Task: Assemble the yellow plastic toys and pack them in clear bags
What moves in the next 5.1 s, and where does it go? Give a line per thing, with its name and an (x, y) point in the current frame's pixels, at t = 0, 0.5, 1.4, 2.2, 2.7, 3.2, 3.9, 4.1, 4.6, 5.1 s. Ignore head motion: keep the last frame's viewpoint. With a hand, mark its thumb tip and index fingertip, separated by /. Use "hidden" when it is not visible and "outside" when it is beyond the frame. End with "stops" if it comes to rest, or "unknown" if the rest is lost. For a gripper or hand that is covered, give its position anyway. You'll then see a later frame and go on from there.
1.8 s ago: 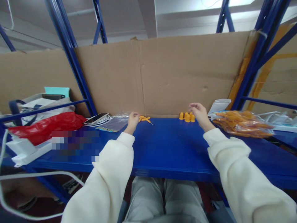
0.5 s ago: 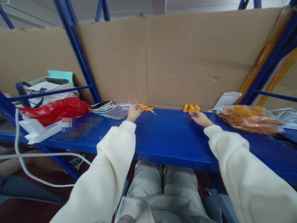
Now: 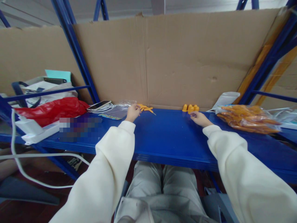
yellow T-handled corkscrew: (149, 110) (150, 110) (152, 119) (155, 113) (156, 112) (156, 111) (157, 112) (157, 112) (157, 111) (162, 109)
yellow plastic sleeve cap: (190, 110) (190, 110) (190, 110) (190, 110) (190, 110) (190, 109) (187, 113) (188, 114) (188, 115) (186, 114)
left hand: (138, 110)/(141, 107) (148, 111)/(152, 110) (148, 119)/(149, 116) (150, 113)/(152, 111) (151, 113)/(152, 110) (151, 113)/(153, 110) (152, 113)/(154, 111) (152, 113)/(154, 111) (152, 112)/(154, 110) (157, 110)/(158, 107)
right hand: (190, 117)/(187, 115) (189, 117)/(186, 118) (188, 117)/(184, 118) (190, 117)/(186, 116) (206, 79)/(202, 79) (190, 111)/(188, 107) (187, 118)/(183, 110) (189, 118)/(183, 111) (188, 117)/(185, 113) unknown

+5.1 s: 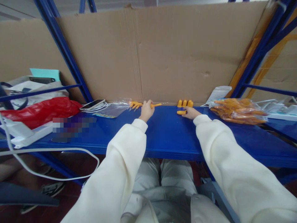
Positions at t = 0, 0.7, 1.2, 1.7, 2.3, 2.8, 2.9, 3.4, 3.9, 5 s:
yellow plastic sleeve cap: (180, 110) (177, 108) (175, 107) (175, 107) (170, 106) stops

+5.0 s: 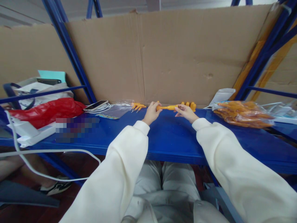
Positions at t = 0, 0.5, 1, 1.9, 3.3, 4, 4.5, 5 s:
yellow T-handled corkscrew: (162, 108) (162, 108) (167, 109) (173, 110) stops
yellow plastic sleeve cap: (173, 108) (172, 108) (176, 109) (179, 114) stops
yellow T-handled corkscrew: (140, 107) (140, 107) (140, 107) (140, 107) (155, 110) (162, 114) (160, 115) (158, 115)
right hand: (172, 107)/(172, 107) (171, 111)/(172, 105) (174, 110)/(176, 107) (175, 117)/(174, 110) (176, 117)/(174, 111) (175, 117)/(174, 110) (188, 109)/(189, 105) unknown

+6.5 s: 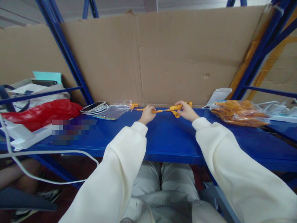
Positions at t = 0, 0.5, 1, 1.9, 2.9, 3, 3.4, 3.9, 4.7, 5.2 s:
left hand: (153, 113)/(156, 111) (156, 112)/(159, 110) (157, 112)/(159, 110) (158, 110)/(160, 108) stops
right hand: (177, 111)/(173, 105) (172, 110)/(170, 103) (170, 107)/(171, 105) (172, 104)/(175, 111) (171, 106)/(175, 109) (171, 106)/(175, 109) (170, 109)/(174, 107) (170, 109)/(174, 107) (170, 105)/(173, 110) (171, 105)/(173, 110)

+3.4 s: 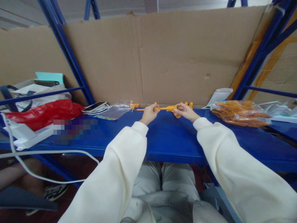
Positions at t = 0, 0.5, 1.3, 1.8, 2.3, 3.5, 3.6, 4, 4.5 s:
left hand: (159, 110)/(159, 108) (159, 110)/(159, 108) (159, 111)/(160, 108) (160, 111)/(160, 109) (160, 111)/(160, 108) (160, 110)/(160, 108) (160, 110)/(160, 108) (164, 113)/(164, 110) (165, 111)/(165, 109)
right hand: (171, 110)/(175, 107) (171, 109)/(175, 107) (171, 105)/(173, 110) (171, 106)/(174, 110) (172, 104)/(178, 110) (171, 105)/(175, 109) (171, 105)/(176, 109) (175, 104)/(177, 109) (178, 103)/(178, 109)

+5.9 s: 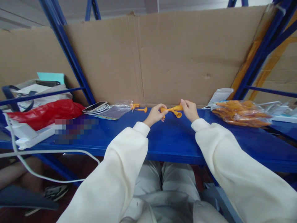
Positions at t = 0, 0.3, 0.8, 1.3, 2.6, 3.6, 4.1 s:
yellow plastic sleeve cap: (178, 108) (178, 109) (178, 108) (178, 110) (172, 109) (175, 112) (174, 113)
left hand: (167, 111)/(166, 109) (171, 111)/(167, 110) (167, 110)/(167, 109) (167, 111)/(167, 109) (164, 110)/(161, 109) (157, 113)/(158, 108) (144, 115)/(144, 109)
right hand: (180, 99)/(181, 108) (181, 101)/(179, 109) (181, 100)/(181, 108) (179, 101)/(180, 110) (170, 106)/(174, 108) (170, 113)/(173, 113) (171, 117)/(171, 111)

